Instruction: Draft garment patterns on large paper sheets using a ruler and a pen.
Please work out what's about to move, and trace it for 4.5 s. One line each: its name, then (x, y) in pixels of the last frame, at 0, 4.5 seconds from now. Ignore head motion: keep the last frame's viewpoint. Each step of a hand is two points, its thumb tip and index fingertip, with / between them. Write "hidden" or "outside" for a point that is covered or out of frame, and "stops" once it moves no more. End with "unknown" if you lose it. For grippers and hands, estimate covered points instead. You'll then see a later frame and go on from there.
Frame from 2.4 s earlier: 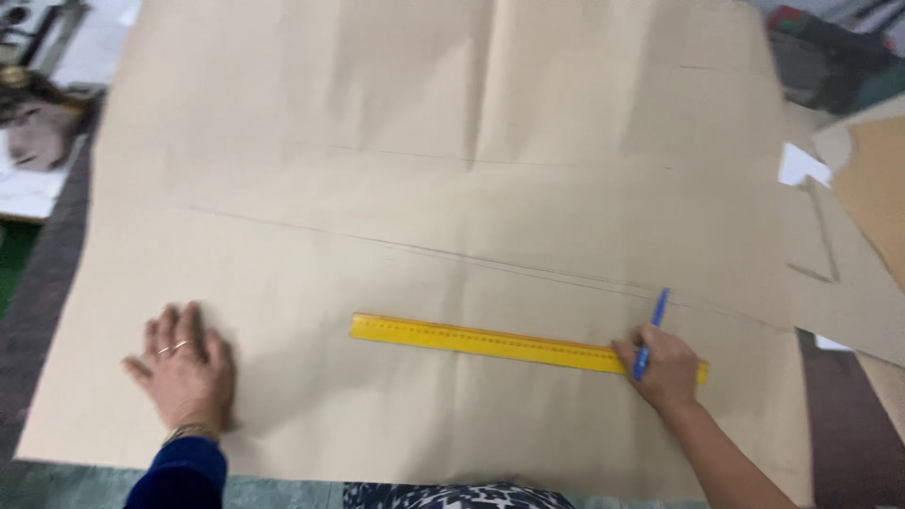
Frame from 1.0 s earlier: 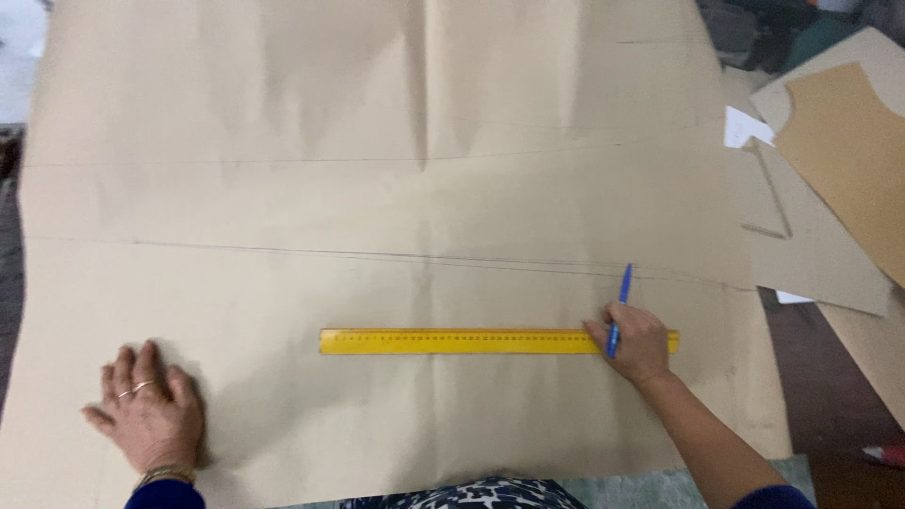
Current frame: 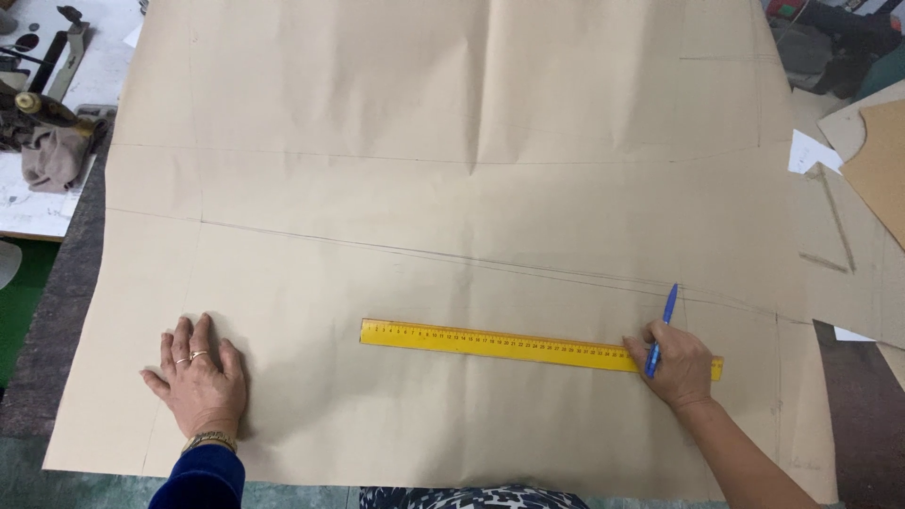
left hand: (225, 346)/(205, 319) (282, 308)/(251, 279)

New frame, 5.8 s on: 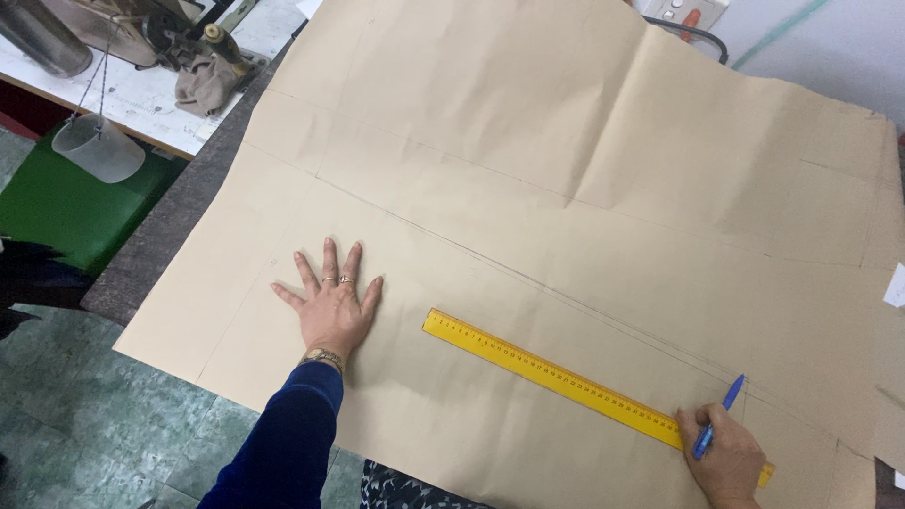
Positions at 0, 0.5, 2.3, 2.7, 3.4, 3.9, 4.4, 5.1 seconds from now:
yellow ruler: (594, 394) (586, 395) (604, 415) (606, 401) stops
blue pen: (718, 417) (716, 416) (711, 470) (709, 468) outside outside stops
left hand: (381, 279)/(357, 244) (380, 279)/(339, 245) (408, 303)/(382, 265) (516, 375)/(528, 348) (621, 435)/(629, 394) stops
right hand: (677, 414)/(696, 430) (681, 414)/(699, 429) (660, 450)/(691, 436) (669, 452)/(694, 441) (897, 469)/outside (885, 461)/(903, 464) (884, 466)/(900, 469) (876, 464)/(891, 467)

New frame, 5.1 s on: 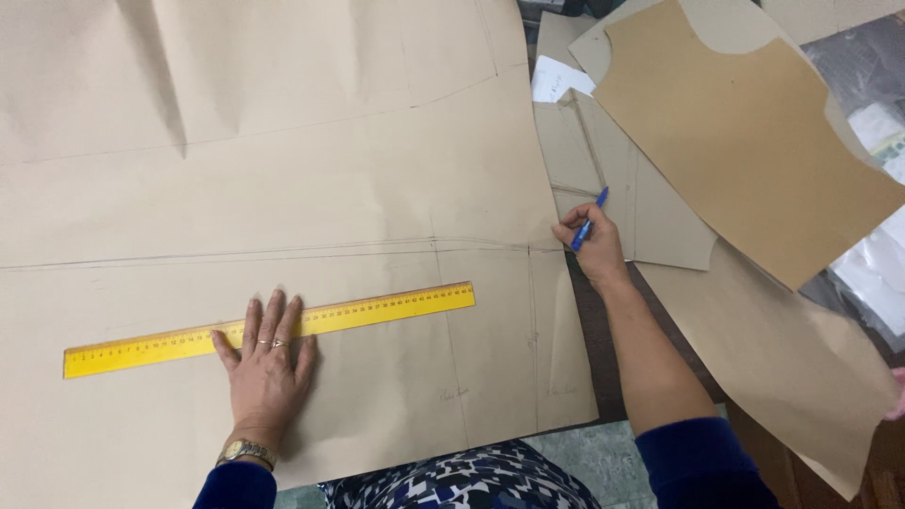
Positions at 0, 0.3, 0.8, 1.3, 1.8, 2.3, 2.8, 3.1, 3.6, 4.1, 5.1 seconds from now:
yellow ruler: (279, 327) (279, 325) (279, 326) (280, 325) (280, 327) (281, 330) (279, 336) (279, 333) (276, 336) (274, 338) (256, 325)
large brown paper sheet: (233, 205) (233, 205) (233, 205) (233, 205) (233, 205) (233, 205) (233, 205) (233, 205) (233, 205) (233, 205) (253, 194)

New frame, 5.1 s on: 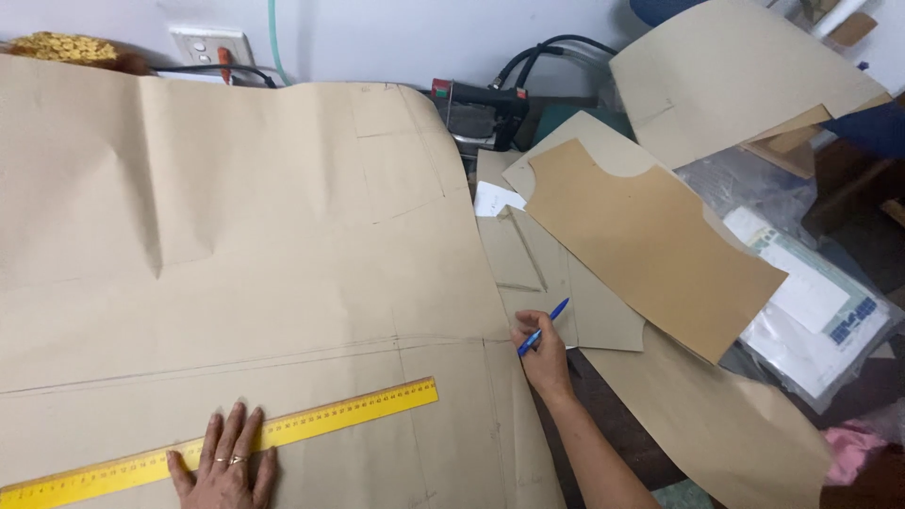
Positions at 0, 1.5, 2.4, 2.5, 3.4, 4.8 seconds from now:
yellow ruler: (212, 447) (235, 455) (235, 456) (234, 457) outside outside
blue pen: (543, 327) (532, 295) (528, 305) (528, 305) (528, 371) (451, 456)
large brown paper sheet: (219, 311) (155, 330) (157, 331) (156, 334) (138, 414) outside
left hand: (273, 452)/(257, 409) (274, 464)/(255, 419) (273, 463)/(256, 419) (273, 464)/(256, 419) outside outside
right hand: (513, 331)/(517, 318) (501, 300)/(510, 285) (499, 310)/(505, 300) (500, 311)/(505, 300) (502, 379)/(504, 368) (416, 483)/(418, 464)

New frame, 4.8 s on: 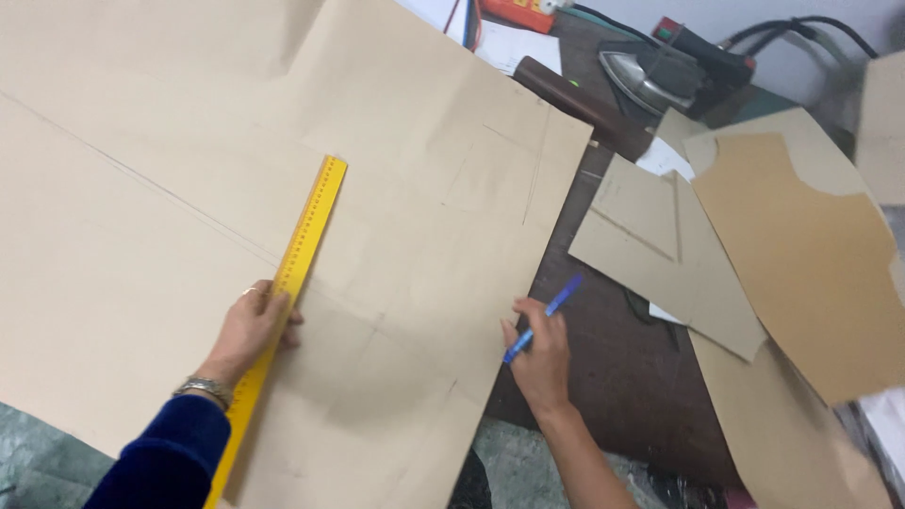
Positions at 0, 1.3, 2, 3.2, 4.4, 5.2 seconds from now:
yellow ruler: (273, 325) (328, 368) (343, 236) (510, 154) (479, 173) (474, 178)
blue pen: (542, 320) (459, 238) (505, 120) (498, 159) (477, 190) (476, 190)
large brown paper sheet: (240, 191) (280, 187) (301, 183) (319, 230) stops
left hand: (285, 292)/(287, 297) (417, 295)/(396, 301) (310, 184)/(309, 195) (389, 339)/(371, 297) (442, 291)/(419, 262) (441, 289)/(419, 262)
right hand: (504, 325)/(511, 312) (455, 259)/(439, 254) (482, 131)/(483, 117) (502, 186)/(476, 167) (468, 211)/(463, 199) (468, 211)/(463, 200)

